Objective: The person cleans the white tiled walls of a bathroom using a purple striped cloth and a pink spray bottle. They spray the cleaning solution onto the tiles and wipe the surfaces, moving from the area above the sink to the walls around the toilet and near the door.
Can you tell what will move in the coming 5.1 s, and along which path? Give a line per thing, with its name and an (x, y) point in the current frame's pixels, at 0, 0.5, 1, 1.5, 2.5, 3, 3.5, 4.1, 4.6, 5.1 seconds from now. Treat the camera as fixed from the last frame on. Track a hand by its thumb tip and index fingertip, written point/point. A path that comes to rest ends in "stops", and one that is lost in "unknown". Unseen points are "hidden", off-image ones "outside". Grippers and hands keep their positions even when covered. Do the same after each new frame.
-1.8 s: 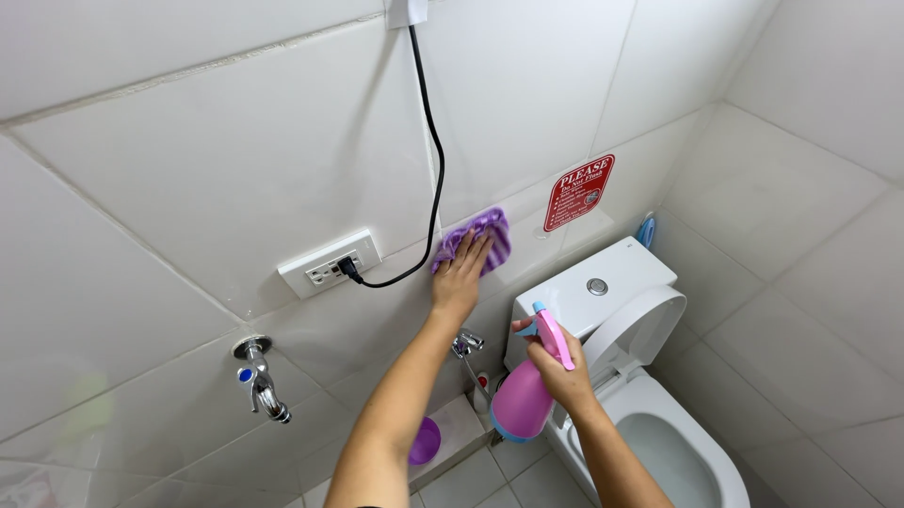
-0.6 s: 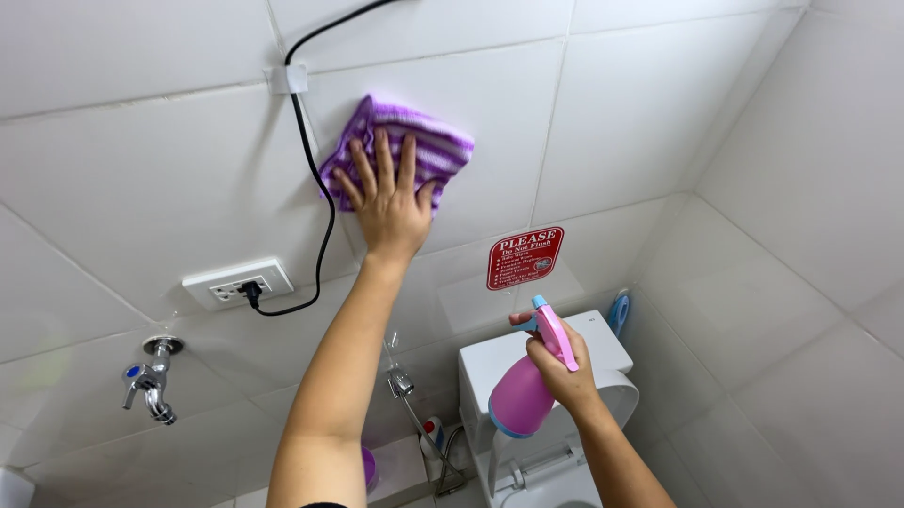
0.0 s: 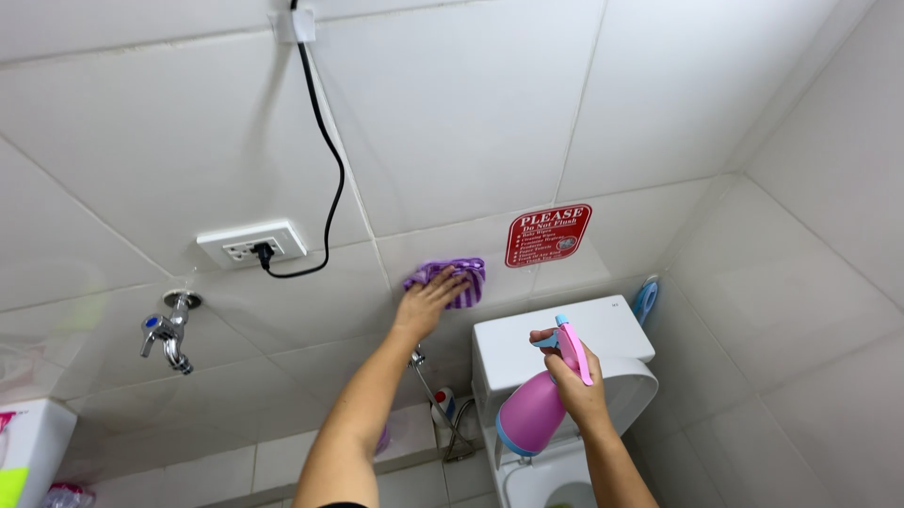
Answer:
purple striped cloth: (448, 284) (470, 251) (433, 278) (519, 163) (466, 114) (576, 85) outside outside (716, 198) (724, 111)
pink spray bottle: (538, 398) (531, 408) (553, 419) (594, 400) (625, 268) (630, 267) (671, 320) (775, 391) (781, 416) (727, 421)
left hand: (432, 299)/(466, 281) (472, 275)/(487, 249) (433, 294)/(445, 267) (522, 196)/(547, 158) (496, 150)/(490, 96) (579, 130)/(604, 78) (696, 16)/outside (776, 39)/outside (693, 220)/(732, 195) (698, 148)/(756, 103)
right hand: (551, 360)/(537, 338) (540, 372)/(526, 350) (564, 378)/(548, 355) (615, 360)/(601, 332) (652, 230)/(641, 205) (655, 232)/(647, 204) (697, 276)/(689, 254) (796, 348)/(793, 324) (798, 376)/(791, 346) (733, 382)/(725, 352)

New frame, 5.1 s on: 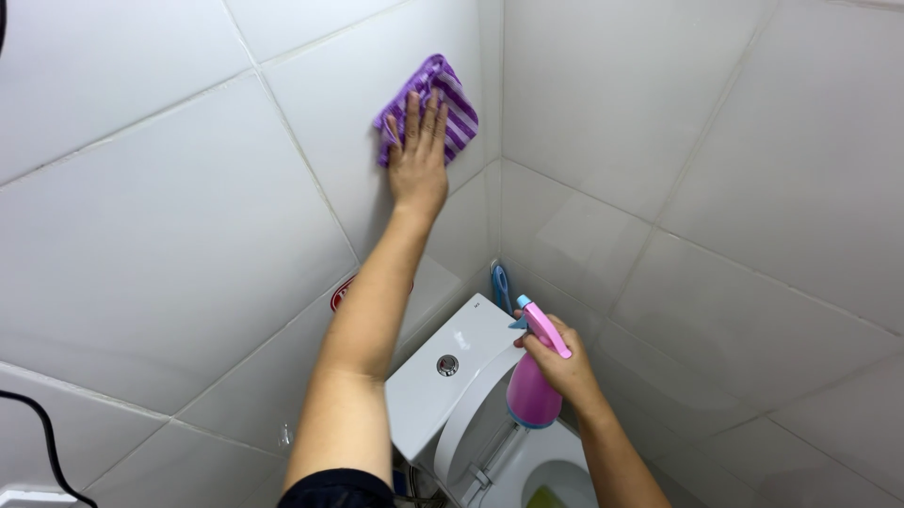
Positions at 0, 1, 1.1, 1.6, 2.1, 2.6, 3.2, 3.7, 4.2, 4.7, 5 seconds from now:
purple striped cloth: (428, 114) (369, 334) (347, 347) (184, 309) (280, 382) (415, 358) (578, 274) (698, 178) (683, 177) (538, 136) (538, 137)
pink spray bottle: (537, 374) (463, 391) (450, 396) (363, 425) (378, 448) (466, 471) (668, 439) (763, 364) (747, 312) (647, 258) (615, 241)
left hand: (429, 150)/(445, 101) (362, 353)/(379, 326) (341, 370)/(358, 341) (218, 327)/(197, 293) (276, 395)/(296, 379) (406, 353)/(416, 338) (569, 264)/(578, 250) (707, 207)/(726, 166) (687, 201)/(704, 163) (566, 157)/(538, 122) (575, 158)/(542, 119)
right hand: (527, 338)/(517, 314) (451, 359)/(441, 338) (438, 363)/(429, 341) (346, 392)/(335, 369) (366, 405)/(363, 382) (481, 424)/(482, 397) (687, 393)/(686, 361) (792, 319)/(782, 293) (769, 262)/(761, 239) (661, 219)/(652, 200) (639, 210)/(634, 191)

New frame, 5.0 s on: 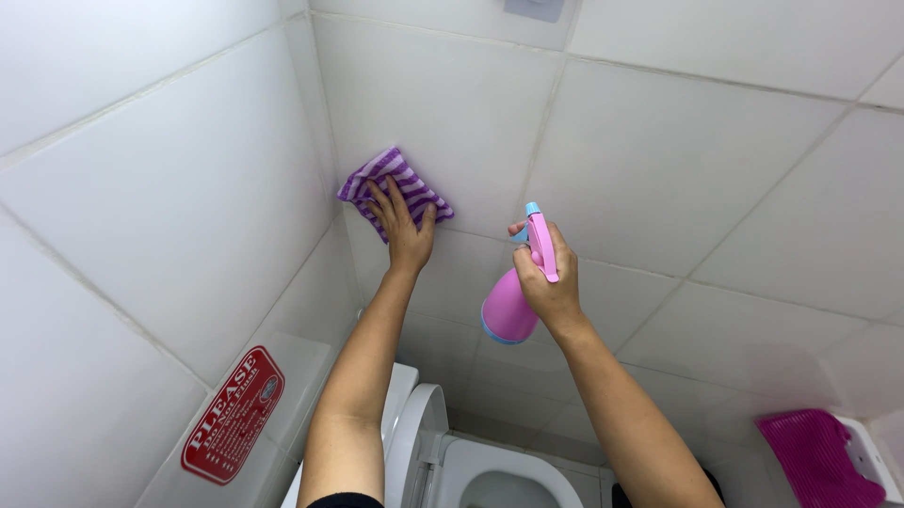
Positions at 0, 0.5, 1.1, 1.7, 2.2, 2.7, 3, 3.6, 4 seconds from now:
purple striped cloth: (393, 193) (465, 160) (531, 209) (701, 174) (852, 17) (620, 43) (675, 219) (486, 204) (449, 147)
pink spray bottle: (516, 289) (561, 324) (625, 355) (729, 389) (734, 382) (745, 381) (715, 379) (620, 378) (577, 369)
left hand: (437, 204)/(391, 174) (492, 186)/(488, 145) (539, 231)/(559, 202) (688, 207)/(746, 180) (859, 69)/(887, 4) (690, 82)/(668, 27) (683, 250)/(699, 215) (531, 214)/(485, 183) (502, 171)/(459, 126)
right hand: (527, 254)/(515, 236) (583, 280)/(573, 257) (648, 313)/(635, 290) (753, 346)/(743, 323) (761, 339)/(748, 318) (769, 337)/(756, 314) (736, 336)/(723, 313) (633, 333)/(615, 312) (588, 326)/(571, 304)

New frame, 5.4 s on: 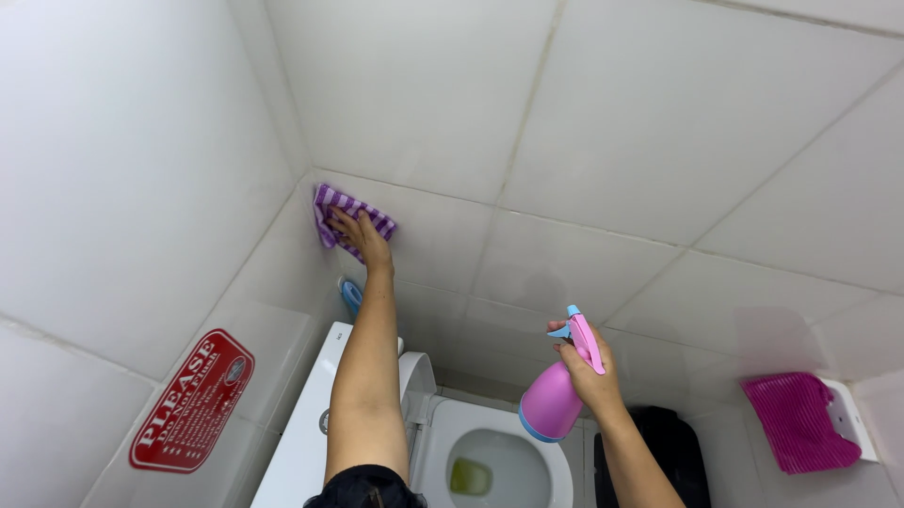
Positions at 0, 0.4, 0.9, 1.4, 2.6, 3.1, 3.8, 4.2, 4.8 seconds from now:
purple striped cloth: (350, 222) (506, 252) (529, 280) (512, 274) (657, 270) (490, 274) (641, 187) (679, 255) (847, 244)
pink spray bottle: (557, 387) (580, 386) (615, 392) (662, 410) (710, 420) (709, 443) (716, 427) (777, 436) (840, 434)
left hand: (359, 211)/(332, 210) (530, 255)/(501, 236) (553, 295)/(549, 276) (534, 278)/(510, 258) (663, 297)/(681, 276) (512, 269)/(482, 264) (685, 204)/(643, 180) (678, 278)/(700, 263) (805, 265)/(869, 258)
right hand: (565, 345)/(556, 324) (590, 346)/(584, 325) (628, 352)/(620, 334) (661, 369)/(650, 353) (716, 388)/(706, 366) (705, 410)/(694, 387) (720, 395)/(710, 373) (787, 402)/(781, 377) (856, 399)/(851, 372)

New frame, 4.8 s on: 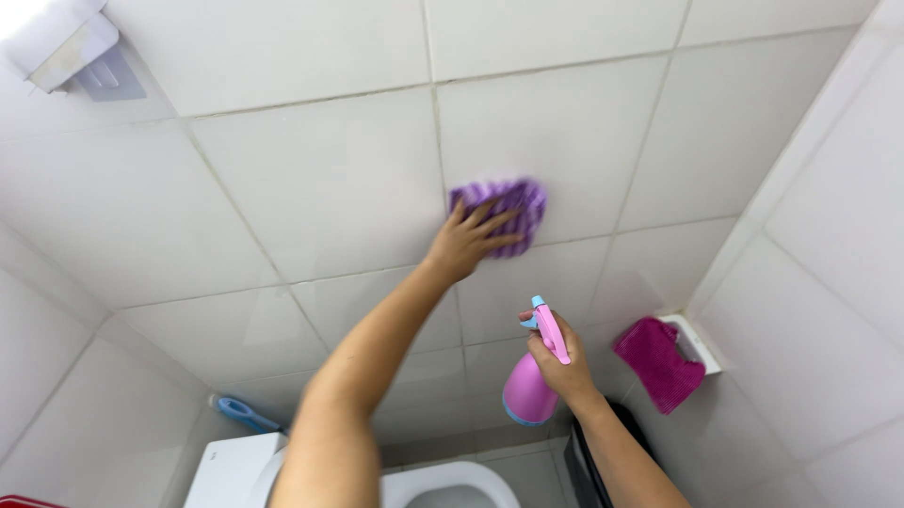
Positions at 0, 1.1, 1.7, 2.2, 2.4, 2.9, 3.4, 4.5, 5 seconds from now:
purple striped cloth: (500, 216) outside outside outside (548, 123) (552, 130) (416, 199) (512, 257) (474, 291)
pink spray bottle: (533, 375) (632, 212) (667, 223) (649, 240) (637, 264) (622, 316) (637, 359) (587, 411) (600, 423)
left hand: (484, 243)/(518, 221) outside outside (650, 39)/outside (560, 168)/(578, 112) (582, 168)/(579, 121) (457, 222)/(437, 187) (523, 279)/(529, 253) (490, 314)/(489, 296)
right hand: (534, 340)/(525, 320) (636, 163)/(614, 136) (681, 170)/(662, 139) (663, 192)/(641, 168) (638, 218)/(622, 196) (626, 273)/(611, 253) (635, 321)/(622, 301) (586, 379)/(573, 359) (603, 390)/(591, 370)

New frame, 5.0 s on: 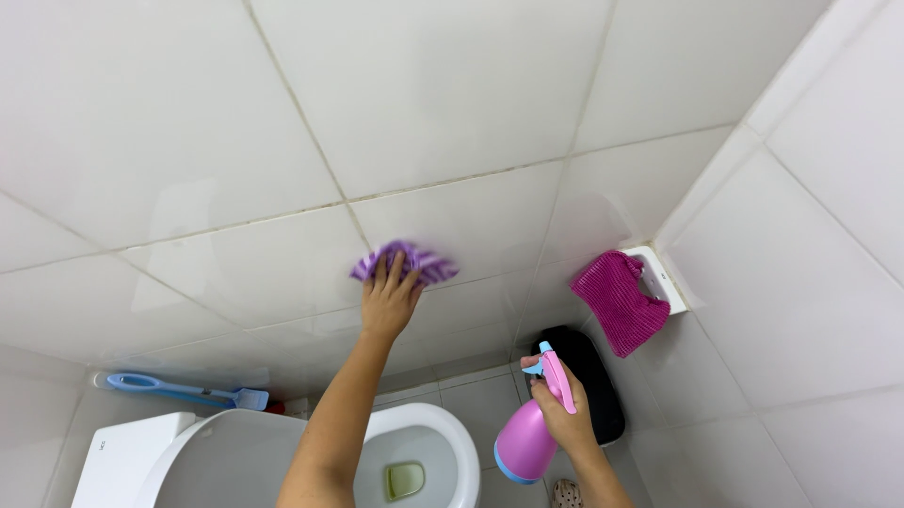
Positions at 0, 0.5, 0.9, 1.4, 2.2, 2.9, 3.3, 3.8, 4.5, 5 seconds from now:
purple striped cloth: (404, 264) (517, 268) (627, 123) outside outside outside outside outside outside (669, 64)
pink spray bottle: (530, 426) (577, 403) (632, 377) (705, 320) (866, 212) outside outside outside (866, 308) (741, 340)
left hand: (423, 290)/(422, 269) (502, 288)/(534, 266) (640, 168)/(668, 121) (659, 3)/outside unknown
right hand: (535, 388)/(525, 365) (585, 366)/(575, 340) (643, 338)/(631, 314) (731, 274)/(715, 244) outside outside outside outside outside (757, 292)/(746, 271)

